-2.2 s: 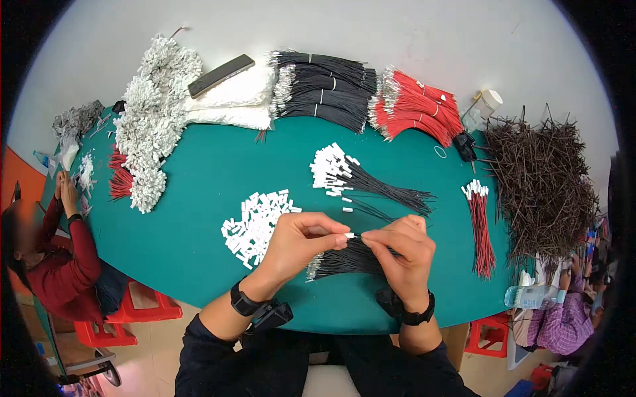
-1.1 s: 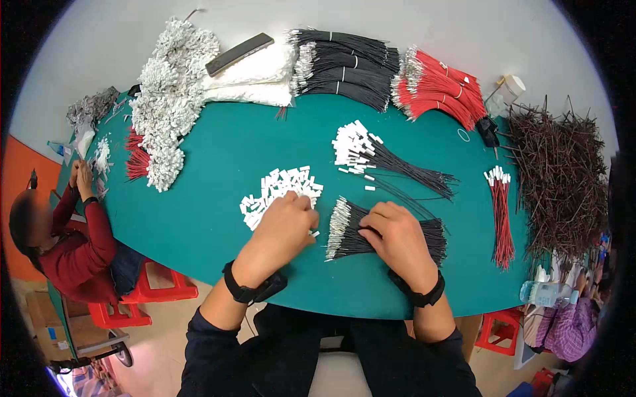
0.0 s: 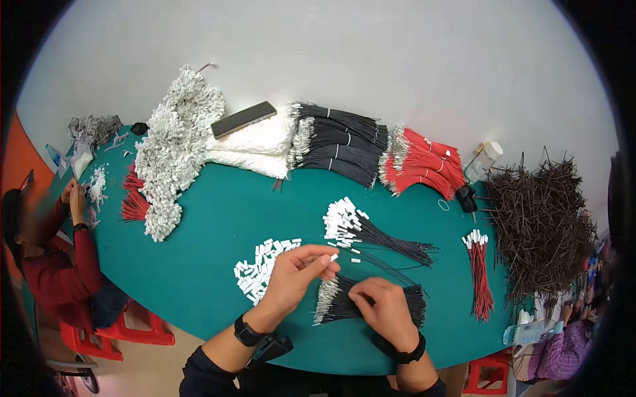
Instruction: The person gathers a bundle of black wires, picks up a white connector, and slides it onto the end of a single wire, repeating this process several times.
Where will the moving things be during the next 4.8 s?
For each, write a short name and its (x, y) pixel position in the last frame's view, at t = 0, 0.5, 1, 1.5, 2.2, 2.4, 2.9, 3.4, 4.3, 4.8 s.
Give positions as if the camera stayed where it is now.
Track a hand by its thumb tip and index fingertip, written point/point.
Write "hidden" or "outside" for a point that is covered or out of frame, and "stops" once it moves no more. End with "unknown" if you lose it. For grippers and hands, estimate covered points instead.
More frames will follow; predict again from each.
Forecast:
white connector: (334, 257) (339, 262) (347, 273) (350, 277) (353, 283) (355, 285) (354, 286) hidden hidden hidden
black wire: (370, 299) (396, 292) (389, 285) (390, 285) (390, 286) (389, 287) (388, 292) hidden hidden hidden
left hand: (328, 258)/(337, 250) (331, 265)/(340, 256) (340, 275)/(347, 267) (342, 277)/(348, 271) (346, 286)/(350, 279) (347, 286)/(351, 280) (348, 287)/(351, 281) (332, 249)/(336, 243) (345, 271)/(351, 267) (347, 273)/(353, 265)
right hand: (353, 294)/(355, 291) (381, 287)/(384, 283) (376, 283)/(378, 278) (376, 283)/(379, 280) (372, 285)/(375, 282) (371, 286)/(374, 283) (367, 288)/(369, 286) (382, 271)/(385, 263) (373, 287)/(375, 290) (376, 285)/(380, 279)

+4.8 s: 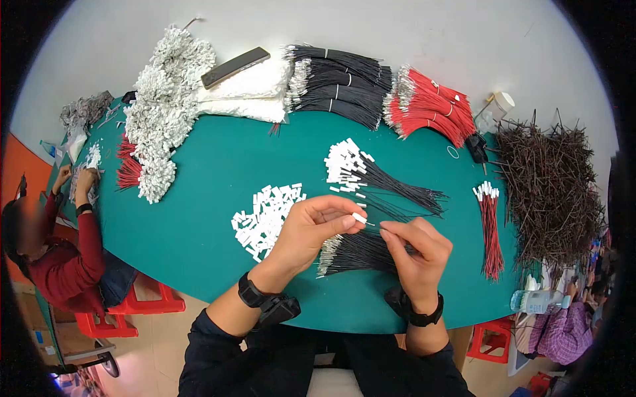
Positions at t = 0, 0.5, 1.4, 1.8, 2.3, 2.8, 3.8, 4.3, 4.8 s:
white connector: (359, 217) (358, 216) (359, 220) (360, 222) (363, 227) (365, 230) (354, 183) hidden hidden
black wire: (405, 236) (404, 232) (412, 232) (412, 232) (415, 232) (410, 234) (397, 189) hidden hidden
left hand: (351, 218)/(358, 209) (349, 217)/(352, 209) (353, 223)/(355, 214) (353, 226)/(355, 217) (356, 231)/(359, 222) (356, 234)/(359, 226) (353, 195)/(355, 186) (308, 210)/(309, 206) (310, 218)/(310, 212)
right hand: (384, 232)/(388, 225) (385, 229)/(388, 223) (386, 231)/(390, 226) (386, 232)/(390, 227) (383, 235)/(386, 230) (383, 234)/(385, 230) (402, 213)/(405, 202) (360, 248)/(364, 242) (360, 247)/(364, 244)

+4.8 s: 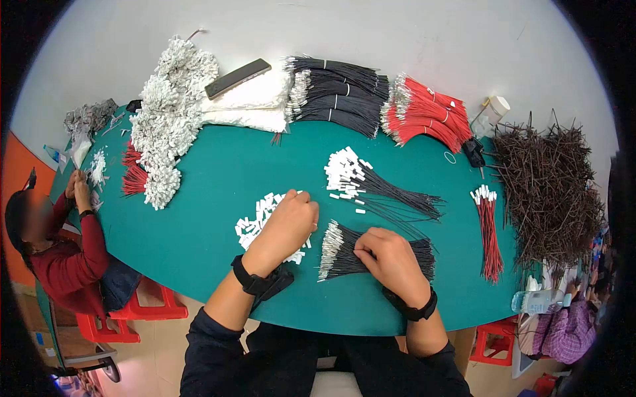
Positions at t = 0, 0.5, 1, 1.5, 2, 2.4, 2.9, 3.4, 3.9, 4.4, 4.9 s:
white connector: hidden (357, 215) (359, 224) (359, 227) (363, 232) (365, 235) hidden hidden hidden hidden hidden
left hand: (311, 224)/(311, 218) (351, 218)/(359, 209) (354, 227)/(362, 218) (353, 230)/(359, 222) (356, 236)/(360, 228) (358, 239)/(362, 231) (354, 210)/(357, 197) (309, 228)/(312, 222) (347, 218)/(354, 212) (348, 220)/(353, 214) (349, 223)/(352, 215)
right hand: (359, 250)/(363, 248) (389, 234)/(391, 225) (388, 232)/(389, 223) (387, 234)/(390, 229) (382, 237)/(386, 234) (377, 239)/(380, 233) (395, 213)/(400, 203) (360, 251)/(364, 246) (383, 236)/(385, 232) stops

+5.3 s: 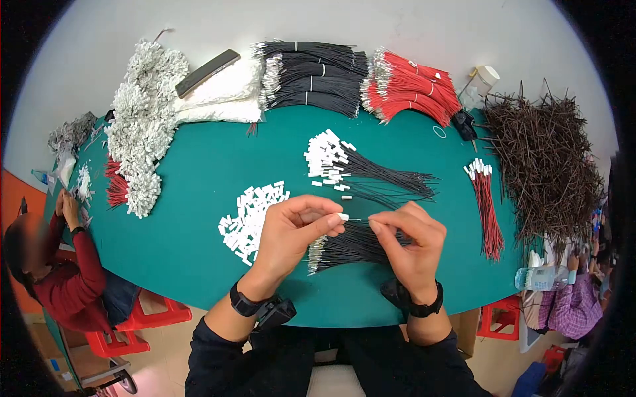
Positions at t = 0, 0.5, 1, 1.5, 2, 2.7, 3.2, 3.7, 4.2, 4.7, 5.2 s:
white connector: (344, 216) (345, 218) (346, 221) (350, 228) hidden hidden hidden hidden hidden hidden hidden
black wire: hidden hidden hidden hidden hidden (375, 236) (380, 231) (381, 231) (387, 226) stops
left hand: (335, 218)/(337, 208) (336, 220)/(338, 210) (339, 224)/(339, 216) (344, 229)/(343, 224) (315, 199)/(319, 186) (286, 246)/(291, 243) (284, 252)/(289, 245) (308, 234)/(310, 230) (322, 216)/(324, 210) (324, 214)/(329, 208) (326, 214)/(330, 210)
right hand: (374, 223)/(376, 216) (376, 224)/(379, 219) (371, 227)/(375, 223) (367, 230)/(368, 226) (377, 213)/(379, 201) (357, 230)/(359, 231) (359, 230)/(360, 227) (361, 233)/(360, 223) (369, 225)/(369, 219) stops

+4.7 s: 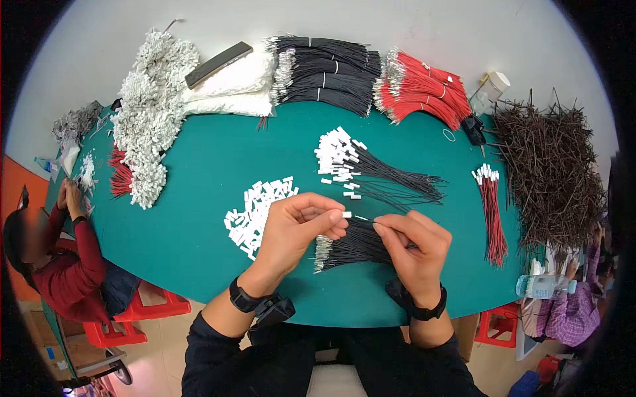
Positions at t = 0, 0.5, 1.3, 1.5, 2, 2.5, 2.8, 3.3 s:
white connector: (347, 214) (347, 216) (354, 223) (353, 223) (356, 227) (357, 209) stops
black wire: (397, 229) (397, 228) (399, 232) (399, 232) (397, 234) (390, 212) hidden hidden
left hand: (335, 212)/(340, 206) (337, 212)/(341, 208) (345, 222)/(348, 218) (344, 222)/(347, 220) (347, 225)/(348, 222) (312, 192)/(313, 180) (298, 213)/(299, 209) (331, 208)/(333, 196)
right hand: (380, 226)/(382, 220) (379, 225)/(383, 223) (375, 227)/(379, 224) (374, 227)/(377, 222) (370, 229)/(373, 226) (394, 203)/(398, 192) (367, 235)/(370, 230) (366, 233)/(368, 234)

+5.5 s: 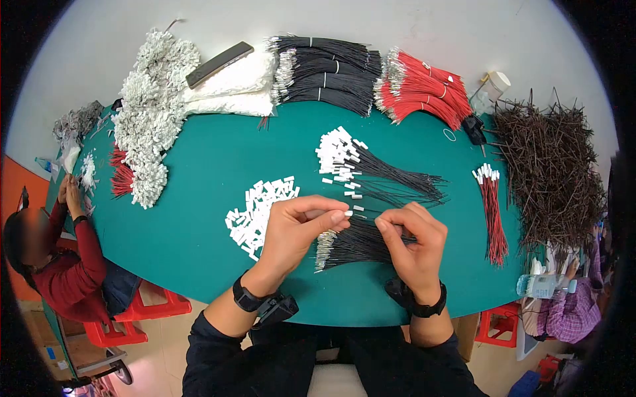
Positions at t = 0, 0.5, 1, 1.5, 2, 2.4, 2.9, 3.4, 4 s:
white connector: (348, 213) (349, 217) (351, 221) (355, 225) (349, 192) hidden hidden hidden hidden
black wire: hidden (399, 228) (397, 230) (397, 233) (402, 200) hidden hidden hidden hidden
left hand: (338, 214)/(344, 205) (342, 220)/(345, 211) (343, 226)/(346, 217) (348, 231)/(349, 222) (343, 204)/(345, 192) (299, 223)/(306, 215) (319, 222)/(324, 216) (340, 215)/(345, 200) (339, 216)/(346, 206)

